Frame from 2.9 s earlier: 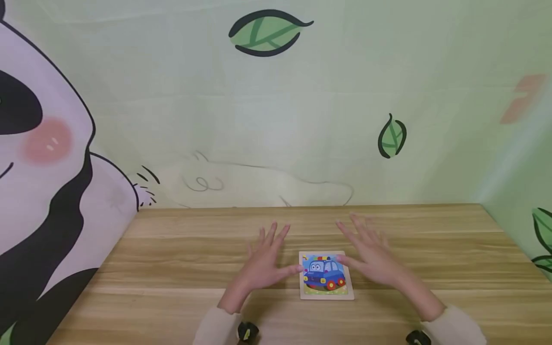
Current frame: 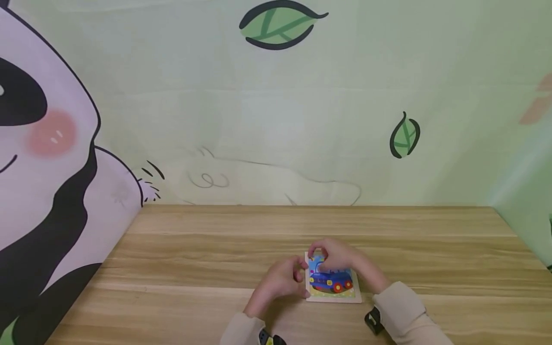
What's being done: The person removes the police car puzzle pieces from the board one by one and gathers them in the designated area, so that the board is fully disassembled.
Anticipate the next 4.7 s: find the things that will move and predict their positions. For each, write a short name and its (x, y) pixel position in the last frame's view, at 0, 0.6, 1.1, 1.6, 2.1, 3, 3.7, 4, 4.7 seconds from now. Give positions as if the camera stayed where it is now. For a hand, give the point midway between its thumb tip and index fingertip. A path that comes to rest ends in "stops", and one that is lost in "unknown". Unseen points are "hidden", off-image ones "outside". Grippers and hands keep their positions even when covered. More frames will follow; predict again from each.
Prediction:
sky corner puzzle piece with yellow mark: (316, 262) (316, 262) (316, 262) (316, 263) (316, 262) (314, 263) (313, 259) (319, 254) (361, 241)
right hand: (307, 256) (309, 255) (307, 256) (310, 258) (308, 258) (308, 257) (306, 253) (312, 247) (350, 234)

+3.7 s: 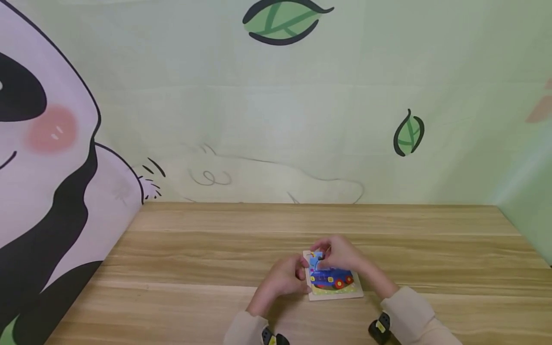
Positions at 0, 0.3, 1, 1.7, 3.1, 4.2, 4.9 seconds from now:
sky corner puzzle piece with yellow mark: (316, 258) (322, 253) (364, 239) stops
right hand: (308, 252) (315, 245) (353, 233) (349, 237) (319, 251) stops

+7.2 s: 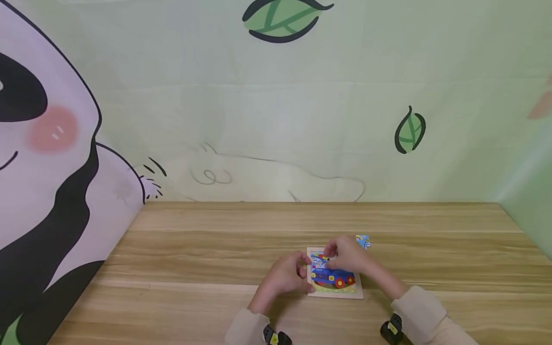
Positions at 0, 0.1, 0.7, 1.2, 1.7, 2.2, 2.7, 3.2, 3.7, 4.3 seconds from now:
siren lights puzzle piece: (323, 258) (324, 258) (331, 252) (367, 244) (383, 241) stops
right hand: (317, 253) (317, 253) (324, 248) (358, 239) (374, 238) (372, 237) (371, 235) (342, 249) (333, 256) (333, 257)

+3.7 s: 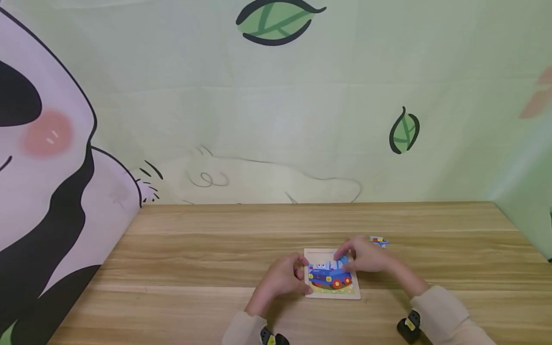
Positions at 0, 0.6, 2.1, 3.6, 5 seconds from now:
light blue sky corner puzzle piece: (343, 260) (344, 259) (341, 256) (395, 241) hidden
right hand: (330, 257) (330, 257) (332, 251) (380, 236) (356, 240)

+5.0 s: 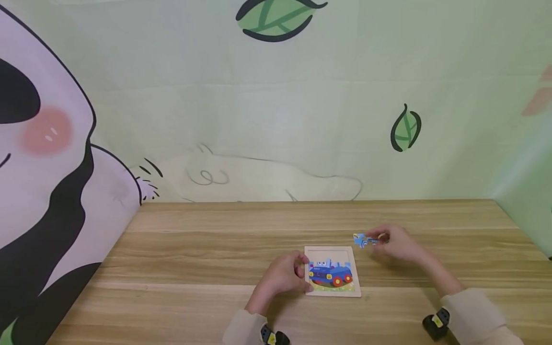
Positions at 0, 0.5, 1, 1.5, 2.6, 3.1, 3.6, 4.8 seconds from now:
car hood and eye puzzle piece: (317, 269) (317, 269) (318, 269) (318, 269) (318, 270) (317, 270) (317, 268) (335, 260)
right hand: (357, 238) (320, 255) (314, 260) (314, 262) (315, 261) (314, 257) (314, 258) (328, 250)

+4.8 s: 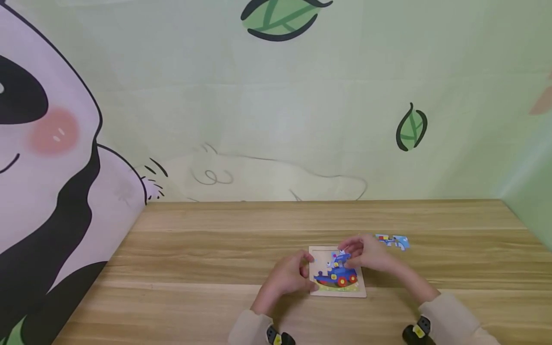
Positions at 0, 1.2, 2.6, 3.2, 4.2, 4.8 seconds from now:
car hood and eye puzzle piece: (340, 260) (371, 254) hidden (375, 256) hidden hidden
car center window puzzle piece: (336, 272) (336, 272) (336, 269) (336, 269) (338, 263) (372, 253)
right hand: (333, 250) (360, 250) (327, 260) (328, 261) (328, 255) (359, 246)

